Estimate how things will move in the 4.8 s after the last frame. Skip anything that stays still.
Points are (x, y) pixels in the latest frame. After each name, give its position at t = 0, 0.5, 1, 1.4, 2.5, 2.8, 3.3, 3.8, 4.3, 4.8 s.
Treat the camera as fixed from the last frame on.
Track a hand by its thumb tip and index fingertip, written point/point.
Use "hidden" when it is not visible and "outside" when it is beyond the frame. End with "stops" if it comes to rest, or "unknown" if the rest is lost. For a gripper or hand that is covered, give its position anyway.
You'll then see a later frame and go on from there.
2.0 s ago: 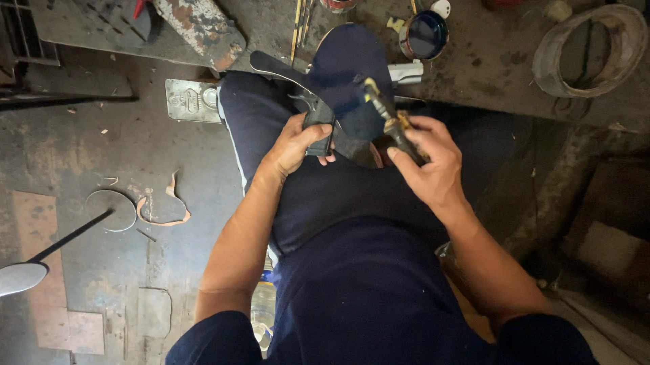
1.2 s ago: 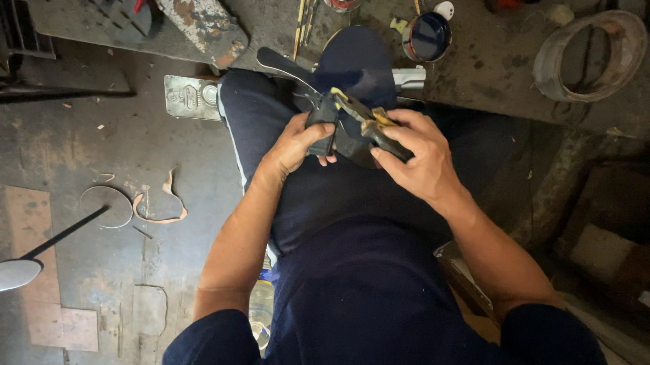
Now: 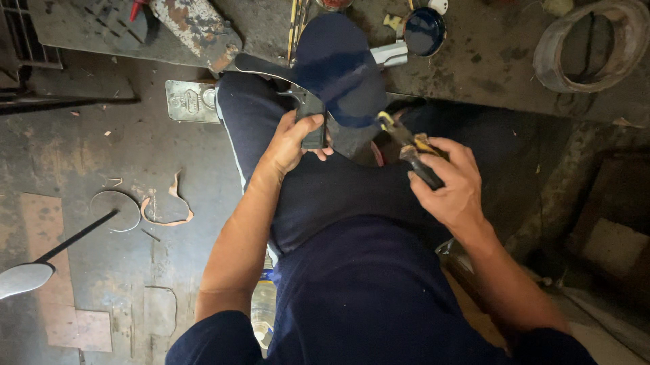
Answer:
dark blue curved metal piece with pistol-shaped grip: (325, 81) (325, 80) (330, 85) (330, 83) (329, 82) (326, 81) (326, 81) (333, 86) (342, 98) (345, 97)
black and yellow pliers with sponge bit: (411, 148) (412, 137) (403, 92) (420, 138) (379, 141) (407, 117) (395, 140) (410, 120) (376, 85) (352, 111)
left hand: (322, 120)/(325, 126) (319, 121)/(323, 125) (326, 126)/(328, 130) (325, 124)/(327, 129) (322, 123)/(326, 127) (322, 122)/(325, 126) (321, 122)/(325, 127) (327, 127)/(329, 131) (337, 137)/(336, 140) (338, 140)/(338, 139)
right hand: (409, 170)/(418, 159) (410, 162)/(421, 151) (400, 119)/(411, 103) (417, 165)/(429, 150) (381, 164)/(388, 150) (403, 145)/(416, 133) (394, 165)/(405, 153) (407, 145)/(419, 133) (376, 114)/(385, 101) (354, 137)/(363, 120)

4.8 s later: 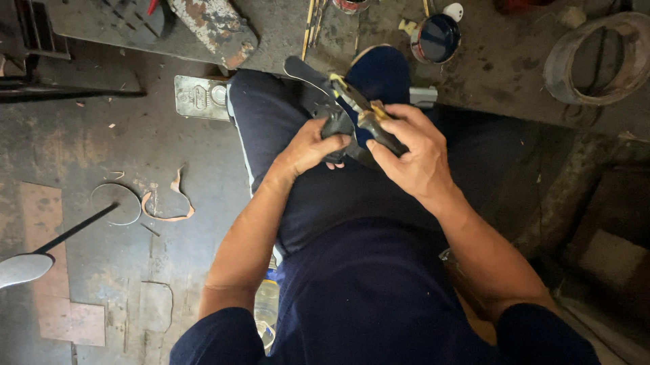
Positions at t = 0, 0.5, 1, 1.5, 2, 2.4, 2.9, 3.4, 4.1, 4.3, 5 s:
black and yellow pliers with sponge bit: (367, 114) (372, 114) (362, 109) (342, 101) (346, 102) (360, 115) (355, 112) (342, 93) (364, 116) (388, 134) (367, 116)
right hand: (367, 139)/(378, 123) (372, 139)/(383, 121) (362, 134)/(371, 117) (346, 124)/(352, 107) (347, 126)/(356, 108) (361, 141)/(369, 122) (357, 140)/(364, 122) (344, 122)/(351, 105) (365, 145)/(374, 128) (386, 160)/(397, 144) (367, 145)/(377, 130)

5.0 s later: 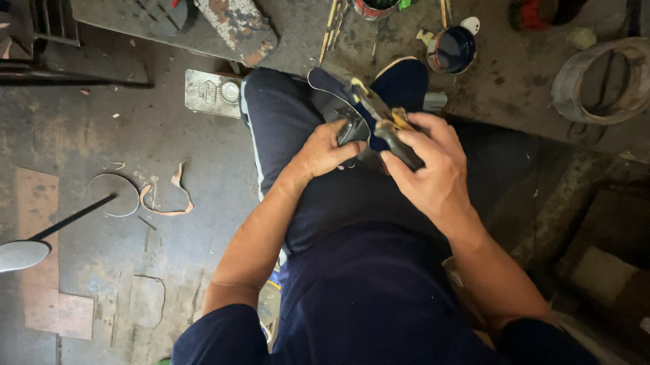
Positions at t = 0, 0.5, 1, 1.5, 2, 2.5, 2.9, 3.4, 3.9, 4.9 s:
black and yellow pliers with sponge bit: (388, 122) (360, 105) (359, 113) (400, 133) (404, 118) (422, 88) (390, 130) (439, 89) (418, 117) (398, 104)
right hand: (385, 150)/(398, 136) (358, 133)/(368, 114) (358, 141)/(370, 122) (395, 158)/(407, 144) (399, 145)/(413, 134) (411, 120)/(428, 109) (391, 153)/(402, 142) (425, 116)/(446, 107) (411, 145)/(428, 134) (395, 131)/(407, 120)

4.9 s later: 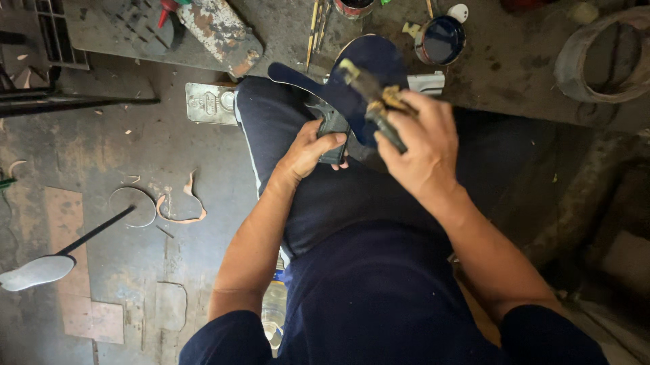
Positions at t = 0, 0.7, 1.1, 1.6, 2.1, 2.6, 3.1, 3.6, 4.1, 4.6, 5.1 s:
black and yellow pliers with sponge bit: (378, 102) (425, 98) (439, 151) (428, 84) (436, 122) (435, 137) (423, 114) (428, 125) (413, 130) (408, 101) (408, 148)
left hand: (348, 141)/(348, 143) (341, 134)/(343, 137) (338, 131)/(340, 135) (340, 133)/(343, 139) (336, 129)/(339, 139) (337, 127)/(341, 138) (335, 127)/(340, 134) (337, 128)/(342, 136) (332, 125)/(338, 133) (340, 130)/(342, 138) (337, 127)/(341, 133)
right hand: (378, 129)/(387, 117) (422, 128)/(437, 112) (437, 176)/(449, 162) (429, 116)/(441, 98) (443, 149)/(447, 129) (439, 164)/(443, 146) (427, 137)/(432, 124) (436, 148)/(440, 139) (422, 151)/(424, 140) (413, 127)/(418, 114) (423, 162)/(419, 153)

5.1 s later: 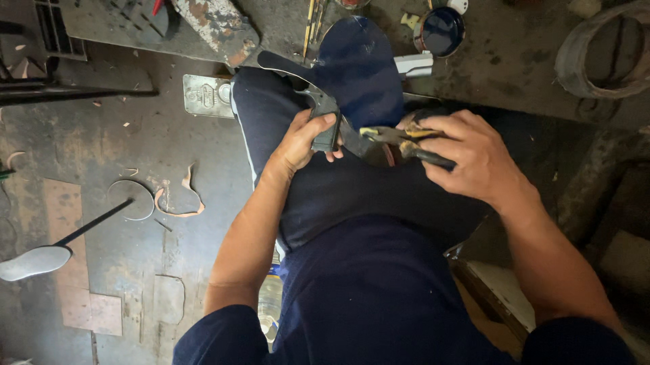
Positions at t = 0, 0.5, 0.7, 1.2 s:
black and yellow pliers with sponge bit: (406, 141) (387, 105) (391, 116) (417, 145)
right hand: (421, 155)/(417, 146) (401, 126)/(401, 116) (404, 138)/(402, 127) (431, 163)/(427, 155)

